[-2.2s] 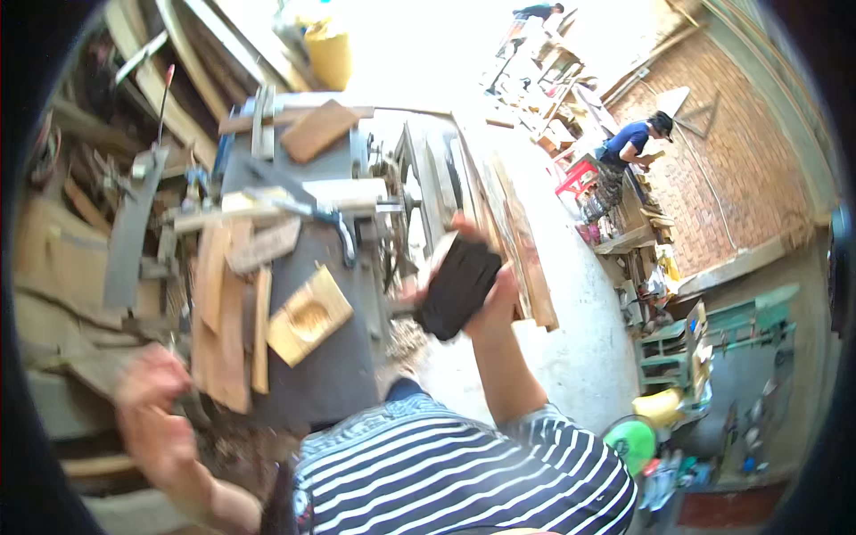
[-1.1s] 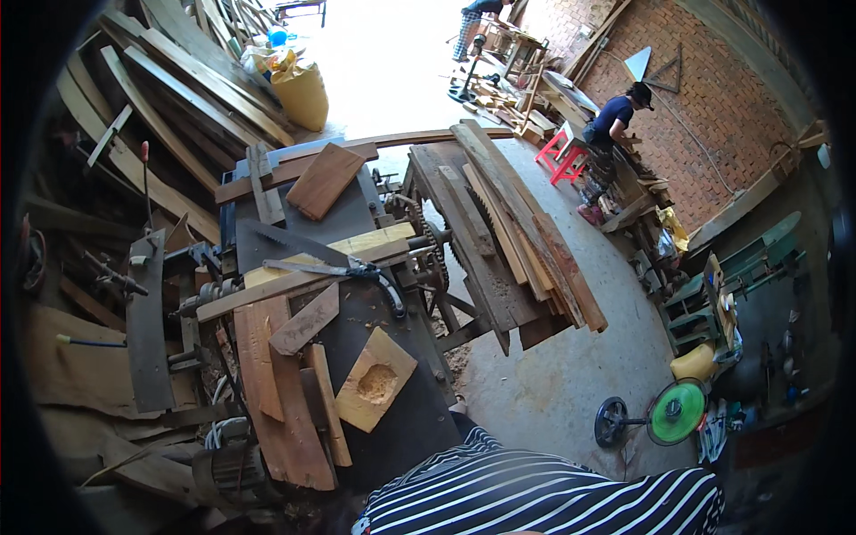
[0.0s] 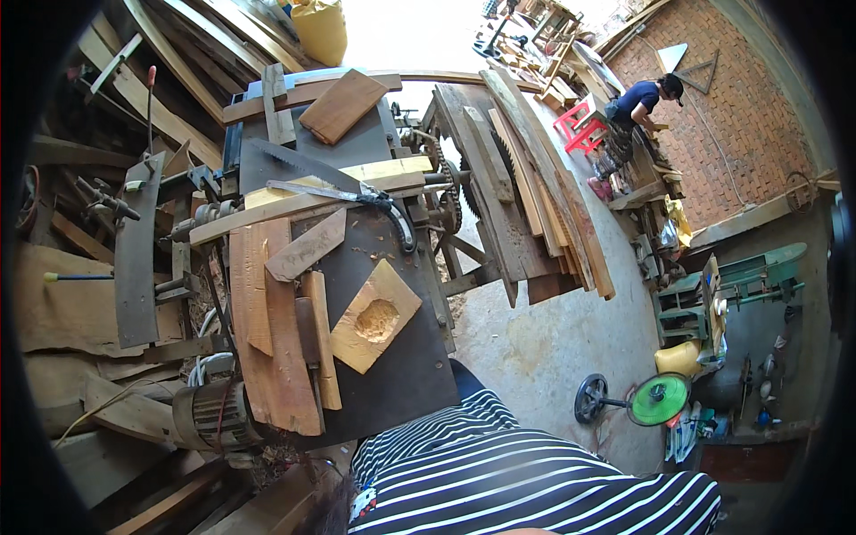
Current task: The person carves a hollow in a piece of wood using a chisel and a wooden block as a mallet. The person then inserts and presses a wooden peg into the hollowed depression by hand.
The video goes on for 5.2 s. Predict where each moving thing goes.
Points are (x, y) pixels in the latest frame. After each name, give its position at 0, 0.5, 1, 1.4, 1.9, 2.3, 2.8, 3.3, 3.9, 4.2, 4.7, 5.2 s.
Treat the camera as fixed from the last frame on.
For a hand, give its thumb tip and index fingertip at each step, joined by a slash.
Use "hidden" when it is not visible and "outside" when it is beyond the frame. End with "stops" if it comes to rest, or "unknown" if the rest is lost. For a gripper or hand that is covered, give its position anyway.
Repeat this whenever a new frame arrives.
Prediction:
wood block with carved hollow: (376, 316) (376, 316) (376, 316) (376, 316) (376, 316) (376, 316) (376, 316) (371, 309) (373, 310) (379, 321) (391, 332) (389, 315)
chisel with dark wooden handle: (309, 345) (309, 345) (309, 345) (309, 345) (309, 345) (307, 338) (453, 341) (461, 338) (460, 316) (458, 319) (479, 331) (473, 310)
left hand: (379, 398)/(379, 397) (374, 408)/(374, 406) (366, 459)/(367, 457) (357, 463)/(353, 464) (316, 346)/(291, 340) (306, 357)/(294, 344) (397, 338)/(385, 324) (377, 322)/(371, 318) (364, 325)/(349, 311) (391, 355)/(347, 324) (401, 355)/(363, 339) (394, 338)/(351, 317)
right hand: (576, 432)/(567, 440) (571, 421)/(560, 429) (559, 443)/(548, 453) (472, 377)/(458, 369) (452, 368)/(445, 362) (452, 339)/(446, 330) (473, 326)/(473, 319) (476, 327)/(477, 321) (489, 308)/(495, 294) (483, 309)/(480, 299) (512, 328)/(512, 312) (517, 299)/(514, 294)

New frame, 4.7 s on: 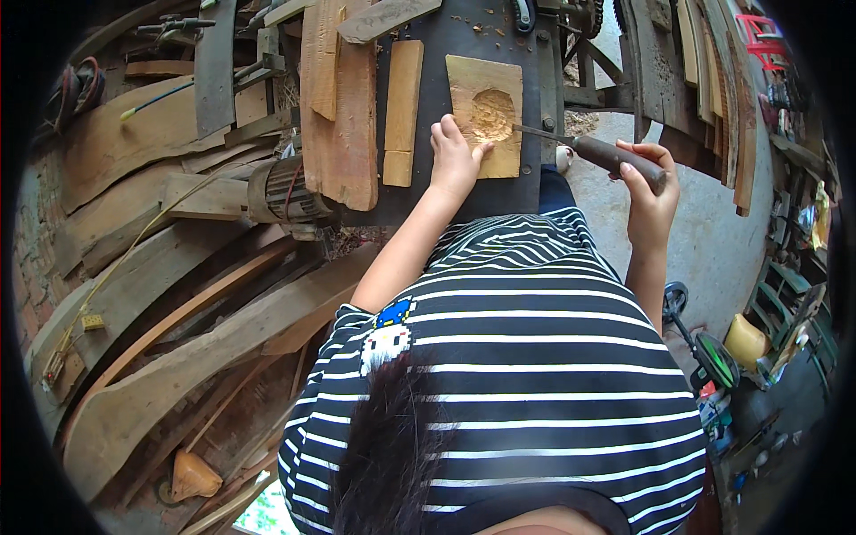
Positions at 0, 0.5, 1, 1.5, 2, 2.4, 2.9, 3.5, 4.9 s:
wood block with carved hollow: (486, 116) (489, 98) (489, 89) (488, 92) (488, 97) (479, 91) (494, 91) (487, 85) (476, 83)
chisel with dark wooden handle: (584, 147) (588, 124) (594, 143) (573, 147) (568, 167) (555, 163) (585, 142) (574, 139) (598, 151)
left hand: (491, 147)/(450, 117) (489, 125)/(443, 92) (507, 133)/(458, 69) (514, 146)/(453, 93) (514, 150)/(451, 97) (514, 139)/(446, 92) (511, 143)/(456, 82) (506, 133)/(446, 76) (498, 148)/(507, 108)
right hand: (625, 164)/(633, 146) (645, 137)/(643, 130) (647, 168)/(648, 161) (601, 181)/(610, 149) (584, 213)/(584, 173) (571, 202)/(577, 175) (618, 182)/(605, 145) (602, 182)/(595, 144) (612, 192)/(618, 166)

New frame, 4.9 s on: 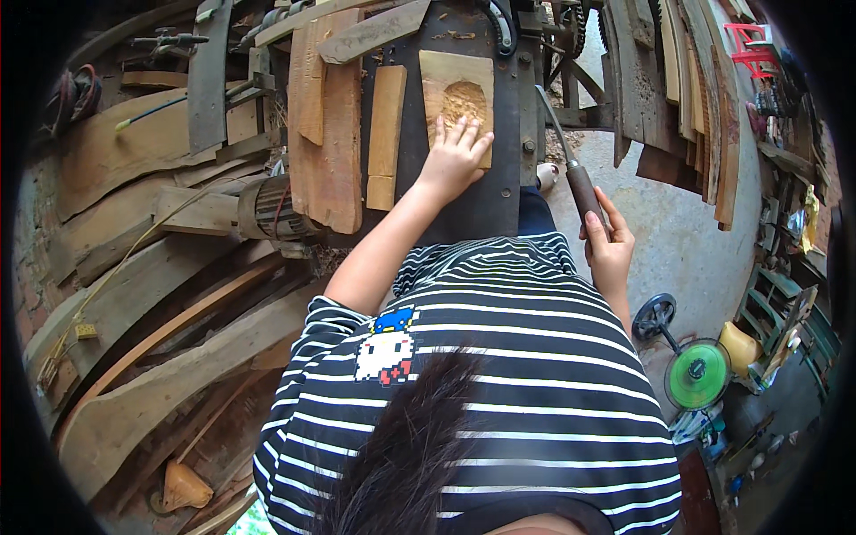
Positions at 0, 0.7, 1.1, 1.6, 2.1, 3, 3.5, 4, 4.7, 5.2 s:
wood block with carved hollow: (459, 106) (430, 86) (462, 90) (461, 112) stops
chisel with dark wooden handle: (575, 174) (570, 185) (591, 172) (540, 188) (487, 195) (511, 207) (559, 182) (571, 145) (571, 138) (569, 135)
long wooden block (mallet): (387, 136) (387, 136) (387, 136) (387, 136) (387, 136) (465, 57) (649, 182) (755, 307) (776, 301) (743, 234)
left hand: (479, 171)/(488, 131) (335, 98)/(366, 92) (451, 133)/(447, 109) (517, 188)/(512, 152) (517, 190)/(503, 183) (532, 207)/(524, 200) (569, 201)/(573, 184) (596, 155)/(597, 143) (603, 149)/(599, 136) (601, 142)/(596, 130)
right hand: (589, 213)/(596, 187) (574, 244)/(589, 211) (591, 242)/(611, 204) (561, 224)/(568, 199) (508, 116)/(503, 107) (544, 85)/(559, 62) (618, 241)/(631, 232) (717, 309)/(728, 292) (749, 288)/(749, 275) (709, 232)/(719, 228)

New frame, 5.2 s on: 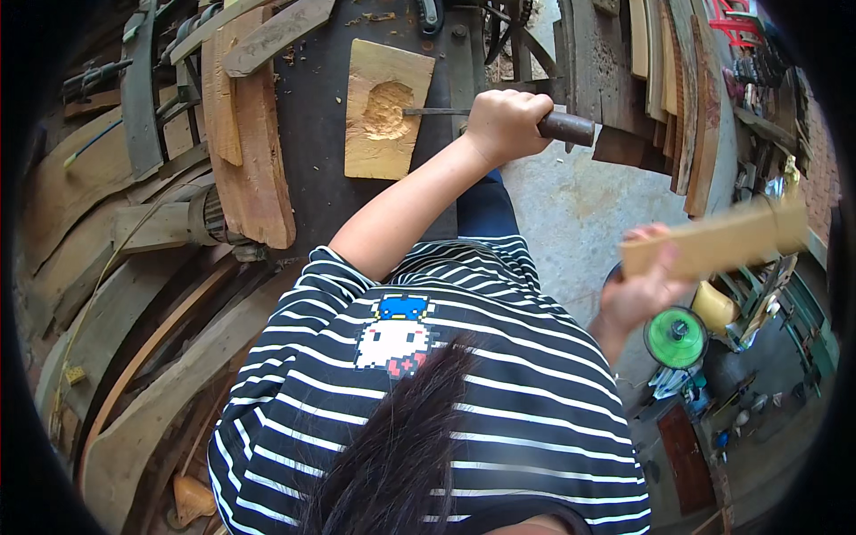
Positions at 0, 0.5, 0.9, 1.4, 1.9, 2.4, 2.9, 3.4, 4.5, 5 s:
chisel with dark wooden handle: (511, 120) (500, 119) (494, 117) (496, 127) (351, 190) (311, 182) (310, 173) (340, 191) (338, 192) (400, 206)
long wooden block (mallet): (716, 243) (593, 176) (589, 173) (611, 231) (533, 165) (426, 198) (430, 193) (433, 192) (474, 195) (430, 184)
left hand: (549, 127)/(543, 114) (542, 125)/(532, 115) (532, 122)/(528, 113) (529, 140)/(530, 126) (377, 168)/(369, 178) (325, 164)/(316, 174) (325, 154)/(318, 162) (368, 169)/(357, 181) (387, 194)/(360, 165) (434, 214)/(428, 184)
right hand: (673, 242)/(687, 234) (586, 230)/(593, 212) (566, 223)/(570, 209) (664, 291)/(621, 234) (534, 238)/(519, 206) (417, 234)/(411, 236) (419, 234)/(408, 233) (434, 231)/(423, 226) (521, 186)/(461, 171) (456, 206)/(433, 178)

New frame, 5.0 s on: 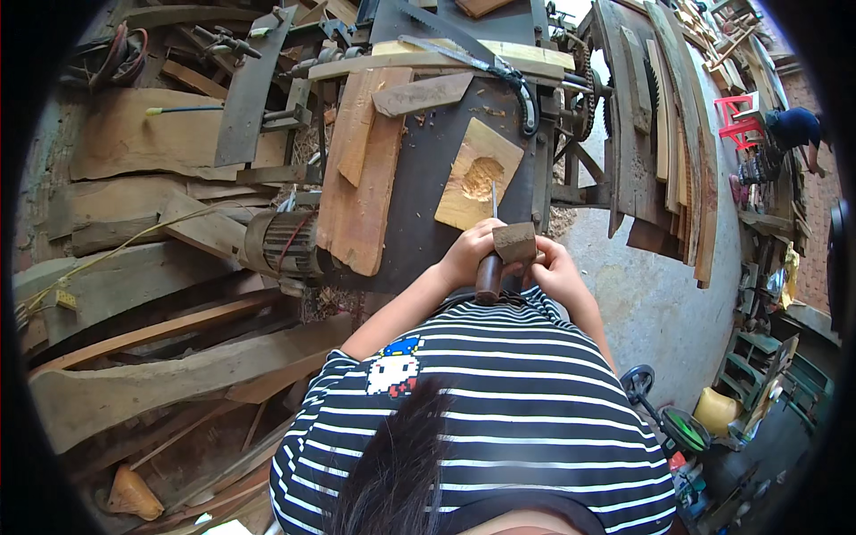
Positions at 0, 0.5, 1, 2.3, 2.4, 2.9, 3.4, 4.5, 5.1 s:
chisel with dark wooden handle: (491, 257) (509, 247) (556, 217) (543, 203) (548, 205) (548, 219) (548, 209) (533, 199) (527, 194)
long wooden block (mallet): (515, 245) (547, 239) (636, 266) (617, 255) (612, 258) (646, 262) (665, 281) (681, 289) (623, 246)
left hand: (515, 268)/(518, 241) (529, 270)/(531, 238) (580, 226)/(580, 215) (565, 221)/(566, 203) (570, 224)/(572, 205) (566, 238)/(571, 223) (574, 224)/(571, 211) (559, 213)/(557, 200) (551, 207)/(549, 195)
right hand: (531, 266)/(514, 244) (523, 285)/(519, 269) (625, 295)/(625, 283) (606, 280)/(604, 274) (600, 282)/(598, 275) (626, 291)/(627, 278) (650, 300)/(646, 294) (665, 288)/(667, 284) (608, 282)/(607, 275)

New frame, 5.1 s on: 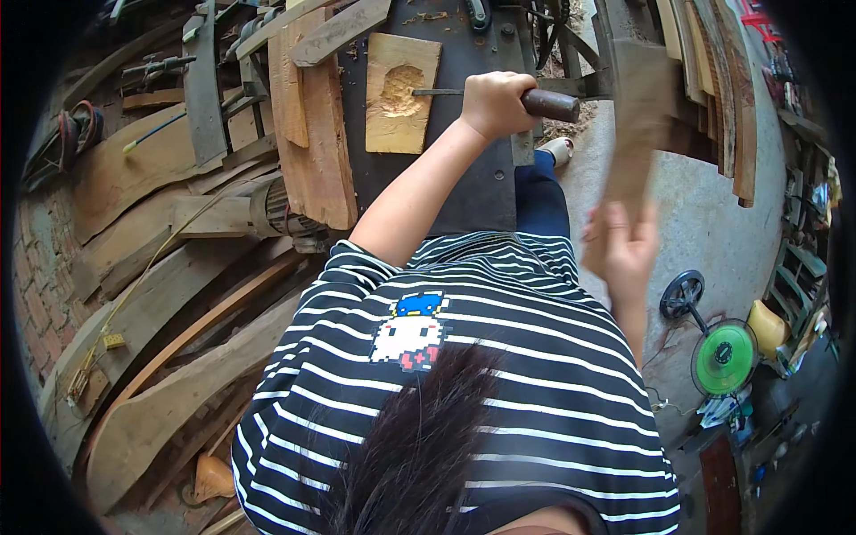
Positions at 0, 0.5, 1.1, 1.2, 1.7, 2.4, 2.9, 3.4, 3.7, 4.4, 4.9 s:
wood block with carved hollow: (401, 94) (401, 94) (401, 94) (401, 94) (401, 94) (391, 90) (385, 95) (387, 96) (385, 92) (389, 118) (390, 123)
chisel with dark wooden handle: (502, 98) (499, 86) (488, 96) (492, 95) (470, 128) (388, 84) (392, 79) (396, 74) (361, 80) (375, 110) (387, 136)
long wooden block (mallet): (631, 154) (692, 170) (633, 130) (691, 167) (678, 173) (589, 148) (573, 157) (566, 182) (577, 173) (607, 141) (579, 157)
left hand: (536, 108)/(530, 94) (537, 86)/(530, 79) (523, 112)/(522, 94) (524, 114)/(524, 96) (506, 123)/(495, 105) (404, 87)/(390, 79) (404, 83)/(392, 86) (406, 83)/(392, 80) (389, 78)/(362, 82) (339, 123)/(406, 94) (425, 149)/(375, 111)
right hand: (613, 204)/(614, 193) (642, 170)/(646, 159) (617, 166)/(617, 157) (668, 174)/(670, 164) (660, 197)/(658, 187) (574, 180)/(577, 176) (561, 187)/(567, 176) (550, 208)/(554, 204) (567, 200)/(569, 195) (600, 167)/(601, 161) (573, 183)/(575, 176)

